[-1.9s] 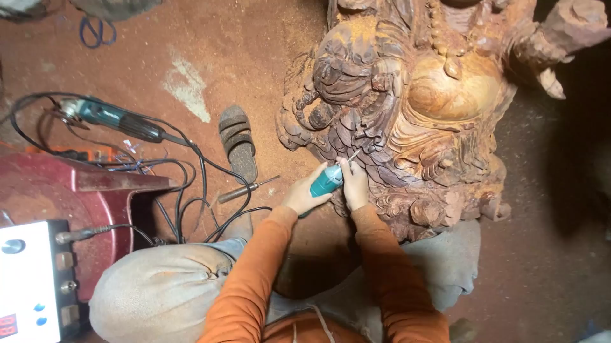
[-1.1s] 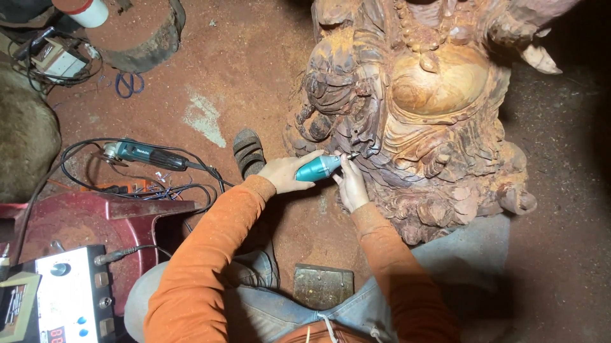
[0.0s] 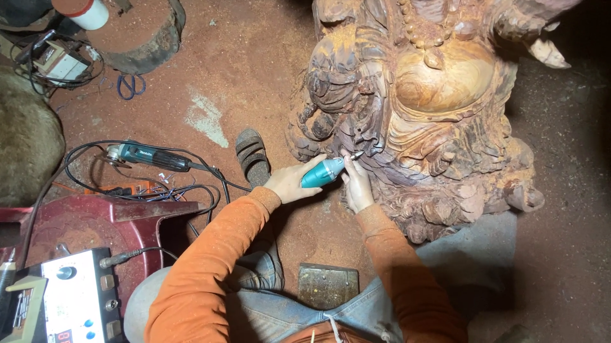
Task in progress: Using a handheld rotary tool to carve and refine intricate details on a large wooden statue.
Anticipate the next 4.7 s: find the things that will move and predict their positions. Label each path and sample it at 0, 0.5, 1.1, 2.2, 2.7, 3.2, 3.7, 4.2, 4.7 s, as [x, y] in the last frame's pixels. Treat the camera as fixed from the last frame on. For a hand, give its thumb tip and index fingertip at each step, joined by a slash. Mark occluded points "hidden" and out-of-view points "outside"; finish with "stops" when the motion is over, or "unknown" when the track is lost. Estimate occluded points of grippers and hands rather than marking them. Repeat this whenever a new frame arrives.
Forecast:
teal handheld rotary carving tool: [323, 173] [324, 175] [328, 174] [325, 173] [336, 195] [357, 199] stops
left hand: [321, 193]/[325, 156] [325, 194]/[327, 157] [326, 191]/[331, 155] [322, 190]/[326, 154] [341, 188]/[326, 175] [362, 212]/[344, 180] stops
right hand: [345, 155]/[342, 148] [346, 155]/[340, 150] [354, 157]/[344, 155] [349, 156]/[339, 155] [348, 169]/[347, 177] [366, 166]/[368, 174] stops

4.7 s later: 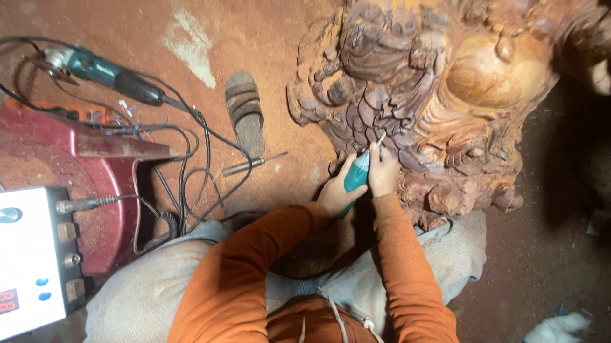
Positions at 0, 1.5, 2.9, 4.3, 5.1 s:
teal handheld rotary carving tool: [357, 173] [332, 142] [338, 160] [343, 159] [344, 160]
left hand: [366, 187]/[353, 152] [332, 162]/[342, 122] [352, 172]/[342, 136] [358, 170]/[344, 135] [355, 175]/[345, 139]
right hand: [373, 143]/[370, 152] [362, 129]/[356, 120] [352, 135]/[352, 142] [355, 129]/[355, 134] [360, 132]/[359, 137]

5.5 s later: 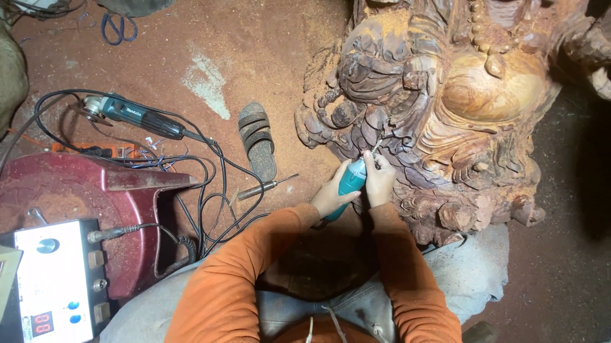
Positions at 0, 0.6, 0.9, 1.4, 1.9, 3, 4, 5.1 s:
teal handheld rotary carving tool: [352, 178] [353, 192] [356, 186] [361, 189] [363, 196] [368, 198] [360, 186] [364, 194]
left hand: [364, 191]/[352, 158] [366, 204]/[354, 175] [370, 195]/[360, 178] [372, 203]/[360, 183] [372, 212]/[365, 186] [379, 214]/[366, 195] [362, 204]/[360, 178] [370, 208]/[370, 191]
right hand: [365, 149]/[365, 154] [363, 168]/[365, 168] [370, 160]/[369, 162] [376, 162]/[375, 164] [382, 177]/[380, 179] [386, 171]/[382, 174] [385, 170]/[379, 177] [388, 176]/[388, 173]

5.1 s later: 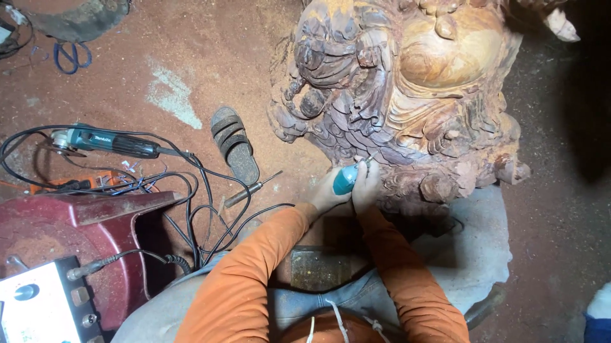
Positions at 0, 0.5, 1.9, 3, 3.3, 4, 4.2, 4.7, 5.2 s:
teal handheld rotary carving tool: [345, 180] [349, 180] [345, 180] [348, 179] [347, 187] [358, 189] stops
left hand: [353, 193]/[351, 176] [360, 195]/[351, 169] [357, 194]/[347, 171] [357, 194]/[350, 169] [360, 206]/[349, 179] [376, 207]/[363, 181] [378, 205]/[365, 184] [377, 206]/[365, 183] [370, 209]/[363, 181]
right hand: [365, 159]/[365, 155] [366, 155]/[364, 153] [361, 155]/[359, 154] [365, 158]/[360, 158] [363, 165]/[364, 166] [370, 159]/[370, 160] [372, 161]/[371, 162] [373, 160]/[371, 160] [381, 162]/[375, 165]

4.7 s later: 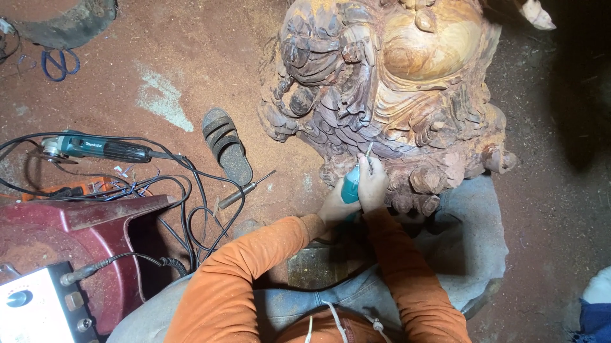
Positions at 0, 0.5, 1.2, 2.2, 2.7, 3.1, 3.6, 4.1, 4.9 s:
teal handheld rotary carving tool: [351, 186] [352, 187] [344, 180] [343, 175] [338, 176] [340, 178] [340, 179] [348, 176] [351, 180]
left hand: [369, 202]/[356, 180] [363, 205]/[354, 178] [346, 198]/[346, 169] [343, 189]/[344, 162] [344, 190]/[341, 162] [348, 195]/[343, 167] [348, 195]/[339, 169] [347, 193]/[345, 168] [353, 199]/[349, 173]
right hand: [363, 157]/[362, 157] [371, 158]/[366, 161] [367, 162]/[361, 164] [365, 163]/[362, 162] [358, 160]/[356, 160] [361, 160]/[358, 158] [356, 156]/[354, 156] [372, 161]/[369, 159] [377, 161]/[366, 160]

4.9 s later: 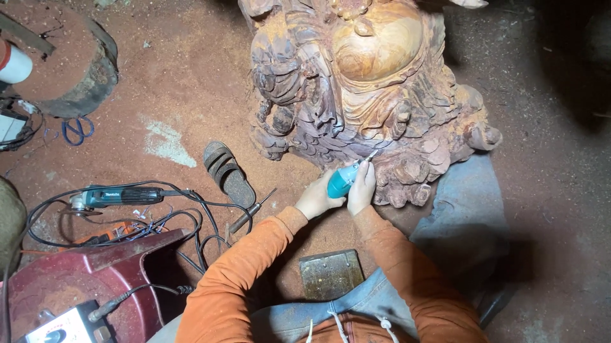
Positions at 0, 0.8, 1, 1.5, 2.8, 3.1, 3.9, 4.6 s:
teal handheld rotary carving tool: [342, 182] [318, 179] [318, 177] [305, 167] [314, 174] [320, 175] [320, 174] [312, 172]
left hand: [347, 200]/[340, 176] [333, 187]/[319, 171] [332, 187]/[319, 167] [304, 186]/[304, 163] [331, 184]/[315, 173] [336, 181]/[321, 171] [338, 179]/[324, 169] [324, 182]/[309, 175]
right hand: [362, 159]/[354, 161] [318, 153]/[320, 153] [320, 149]/[320, 151] [325, 149]/[322, 157] [314, 144]/[310, 148] [319, 148]/[317, 150] [317, 145]/[316, 146] [311, 146]/[311, 144]

